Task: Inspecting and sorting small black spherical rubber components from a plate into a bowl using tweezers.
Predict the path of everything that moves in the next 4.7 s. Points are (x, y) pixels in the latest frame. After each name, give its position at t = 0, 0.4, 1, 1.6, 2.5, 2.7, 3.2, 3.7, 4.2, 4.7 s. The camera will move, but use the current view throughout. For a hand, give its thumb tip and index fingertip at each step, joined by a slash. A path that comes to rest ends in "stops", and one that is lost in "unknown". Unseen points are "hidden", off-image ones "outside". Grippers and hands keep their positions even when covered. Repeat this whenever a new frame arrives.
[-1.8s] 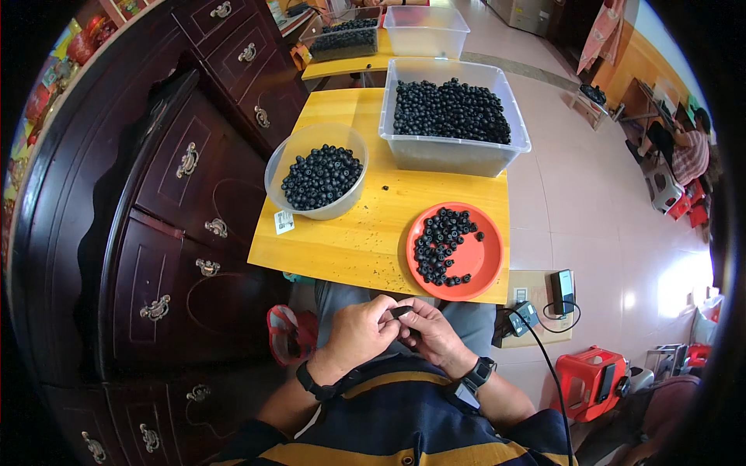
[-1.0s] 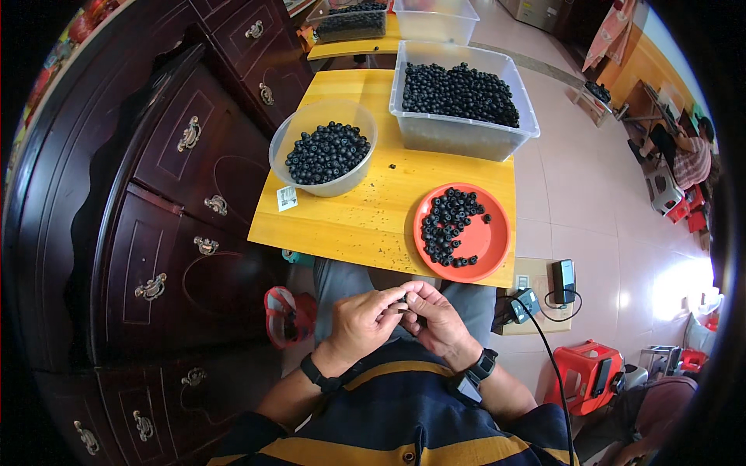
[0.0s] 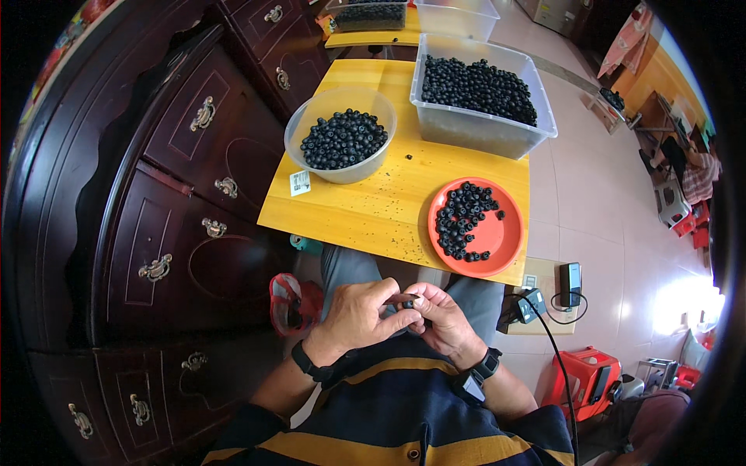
small pink-handled metal blade tool: (400, 298) (403, 297) (398, 296) (353, 192) (413, 307) (414, 304) (386, 305) (391, 299) stops
handful of black rubber components: (428, 323) (426, 324) (427, 321) (417, 311) (421, 322) (420, 320) (417, 318) (421, 317) (428, 320) (431, 322)
left hand: (418, 311)/(392, 302) (416, 312)/(392, 304) (411, 309)/(393, 303) (367, 206)/(349, 179) (417, 318)/(410, 303) (418, 314)/(410, 300) (405, 299)/(407, 286) (406, 298)/(400, 292) (409, 298)/(410, 284) (412, 302)/(395, 293)
right hand: (419, 296)/(407, 295) (418, 297)/(406, 295) (417, 293)/(407, 292) (420, 284)/(401, 285) (416, 289)/(391, 287) (419, 290)/(399, 292) (414, 293)/(403, 288) (417, 291)/(413, 293) (420, 290)/(415, 288) (422, 292)/(417, 289)

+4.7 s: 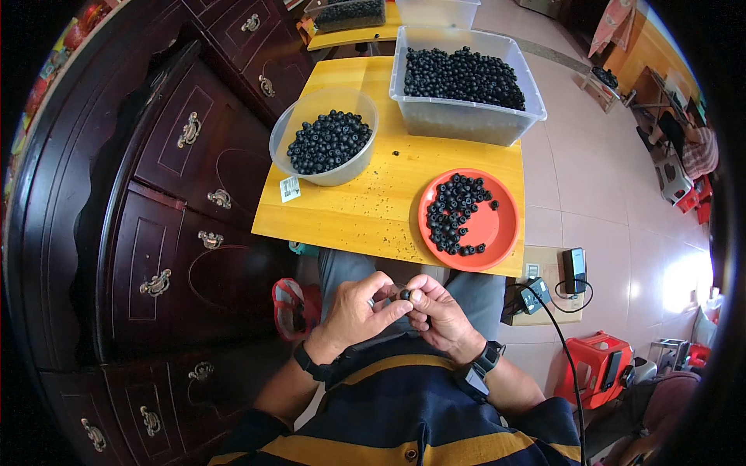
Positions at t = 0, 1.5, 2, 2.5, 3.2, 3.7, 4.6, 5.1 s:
small pink-handled metal blade tool: (386, 298) (402, 299) (392, 299) (368, 237) (410, 306) (399, 290) (394, 296) (398, 290)
left hand: (407, 301)/(389, 293) (414, 316)/(389, 306) (412, 311)/(395, 301) (374, 245)/(365, 234) (408, 314)/(410, 298) (398, 298)/(392, 286) (405, 293)/(404, 282) (411, 288)/(406, 278)
right hand: (416, 291)/(412, 288) (417, 302)/(410, 300) (419, 298)/(413, 299) (413, 291)/(406, 297) (415, 281)/(394, 279) (407, 291)/(395, 290) (409, 288)/(400, 284) (415, 281)/(409, 279)

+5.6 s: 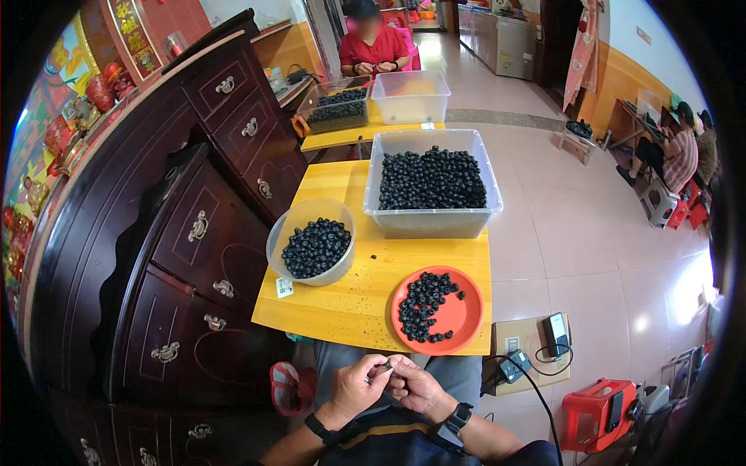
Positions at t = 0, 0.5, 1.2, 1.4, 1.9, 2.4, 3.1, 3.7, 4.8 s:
small pink-handled metal blade tool: (379, 370) (385, 368) (385, 364) (381, 368) (378, 368) (383, 368) (385, 367) (382, 365) (405, 378)
left hand: (388, 369)/(385, 359) (392, 368)/(391, 358) (390, 375)/(375, 371) (390, 377)/(374, 372) (394, 379)/(373, 375) (393, 378)/(375, 375) (394, 379)/(374, 375) (393, 371)/(390, 359) (405, 385)/(403, 373)

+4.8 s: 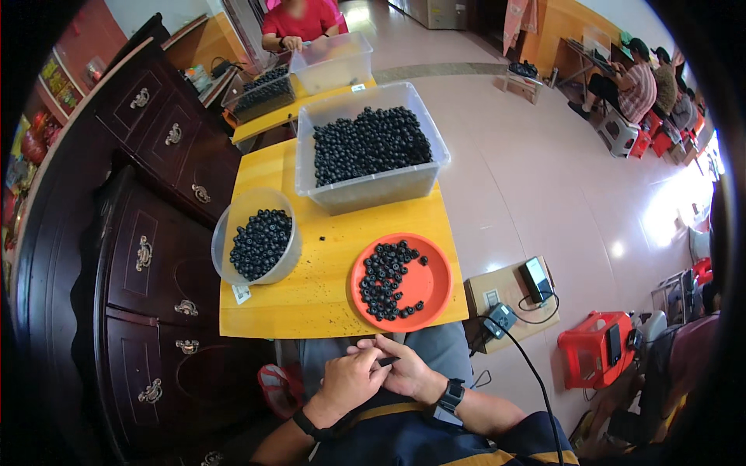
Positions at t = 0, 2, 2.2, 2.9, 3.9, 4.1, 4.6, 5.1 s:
small pink-handled metal blade tool: (386, 361) (349, 351) (347, 353) (263, 84) (365, 340) (377, 349) hidden hidden
small black rubber component: hidden hidden hidden (362, 360) hidden hidden (374, 344) (374, 346)
left hand: (388, 368)/(382, 357) (362, 359)/(356, 362) (362, 359)/(357, 366) (271, 26)/(290, 26) (375, 351)/(368, 349) (377, 351)/(372, 345) (520, 425)/(571, 349) (549, 404)/(605, 349)
right hand: (379, 337)/(361, 343) (370, 349)/(368, 355) (370, 351)/(368, 359) (365, 348)/(364, 356) (375, 348)/(371, 350) (379, 347)/(372, 347) (380, 339)/(375, 346) (380, 340)/(377, 348)

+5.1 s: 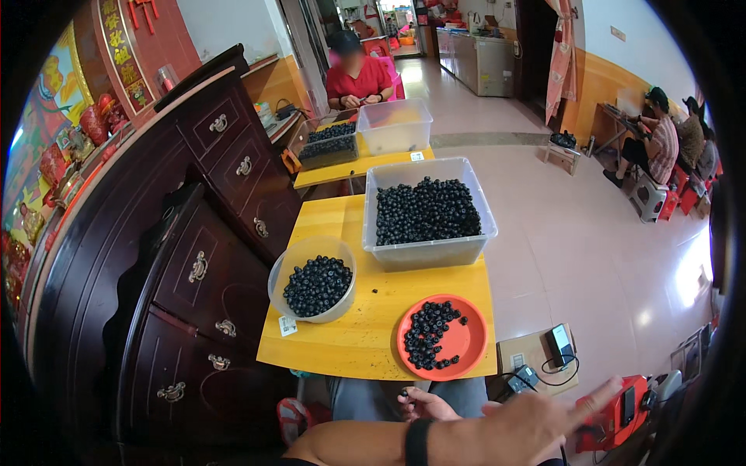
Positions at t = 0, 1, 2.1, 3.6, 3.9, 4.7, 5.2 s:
small pink-handled metal blade tool: hidden (398, 398) (398, 398) hidden hidden (395, 384) (394, 383)
left hand: (563, 436)/(613, 388) (405, 397)/(403, 387) (410, 394)/(409, 386) (400, 395)/(390, 402) (401, 396)/(389, 401) (403, 395)/(390, 396) (399, 394)/(387, 395)

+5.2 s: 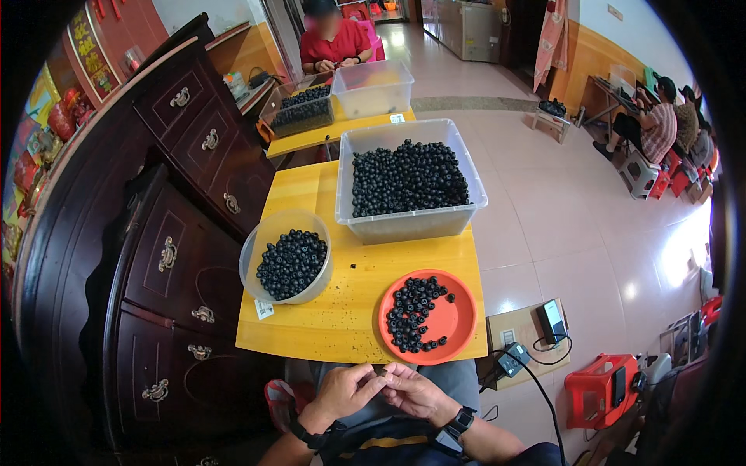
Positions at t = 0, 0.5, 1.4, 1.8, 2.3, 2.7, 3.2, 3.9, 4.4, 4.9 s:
small pink-handled metal blade tool: (378, 368) (373, 369) (382, 382) (373, 379) (365, 379) (299, 333) (383, 389) (370, 380) stops
left hand: (384, 380)/(372, 380) (382, 376)/(365, 376) (392, 391)/(368, 388) (387, 390)/(367, 384) (380, 385)/(364, 380) (324, 326)/(313, 311) (387, 396)/(383, 385) (381, 380)/(377, 371) stops
right hand: (389, 375)/(386, 374) (395, 365)/(389, 362) (392, 376)/(386, 375) (392, 377)/(384, 376) (382, 373)/(377, 373) (380, 372)/(373, 375) (386, 365)/(363, 371) (389, 373)/(375, 373) (387, 373)/(383, 375) (388, 367)/(383, 371)

